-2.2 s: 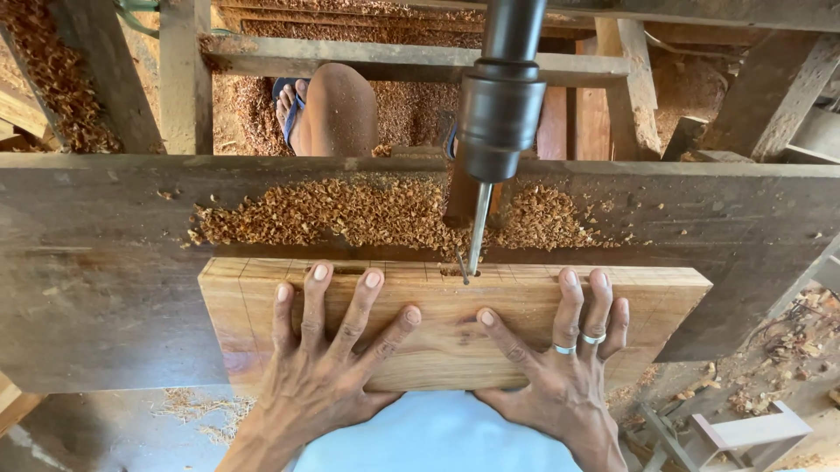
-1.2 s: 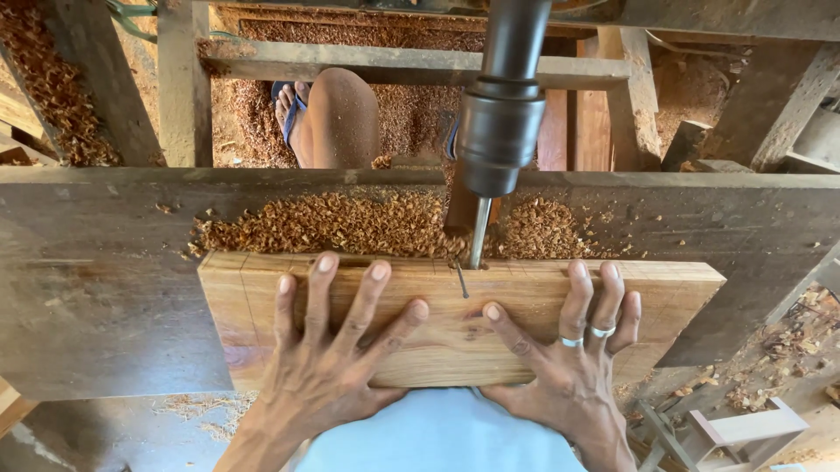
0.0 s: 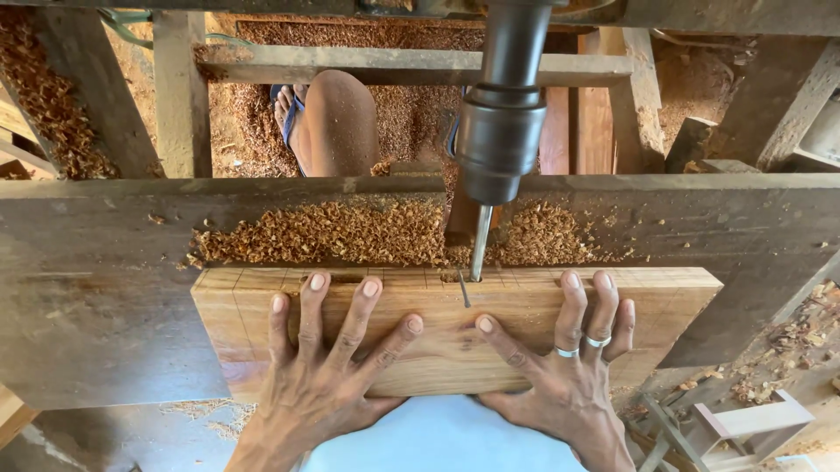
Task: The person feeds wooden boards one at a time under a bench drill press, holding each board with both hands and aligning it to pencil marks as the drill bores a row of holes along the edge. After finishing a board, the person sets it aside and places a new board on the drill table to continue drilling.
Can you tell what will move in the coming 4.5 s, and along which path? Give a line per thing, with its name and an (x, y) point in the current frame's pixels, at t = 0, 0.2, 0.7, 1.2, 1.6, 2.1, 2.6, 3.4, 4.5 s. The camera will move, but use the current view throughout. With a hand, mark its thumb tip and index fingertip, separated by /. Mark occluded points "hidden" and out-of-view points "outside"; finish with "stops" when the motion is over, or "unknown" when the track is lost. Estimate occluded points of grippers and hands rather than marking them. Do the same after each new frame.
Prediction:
wooden board with pencil marks: (449, 332) (450, 332) (440, 365) (431, 359) (429, 355) (431, 351) (432, 347) stops
left hand: (417, 401)/(419, 321) (415, 405)/(420, 323) (406, 430)/(408, 359) (393, 428)/(398, 355) (393, 427)/(396, 352) (392, 422)/(396, 348) (394, 414)/(397, 340) (393, 418)/(395, 339) (386, 416)/(398, 334)
right hand: (470, 402)/(480, 324) (473, 404)/(479, 324) (463, 431)/(475, 363) (494, 424)/(553, 348) (497, 414)/(549, 346) (499, 413)/(551, 341) (500, 402)/(552, 335) (497, 396)/(551, 333) (495, 404)/(557, 323)

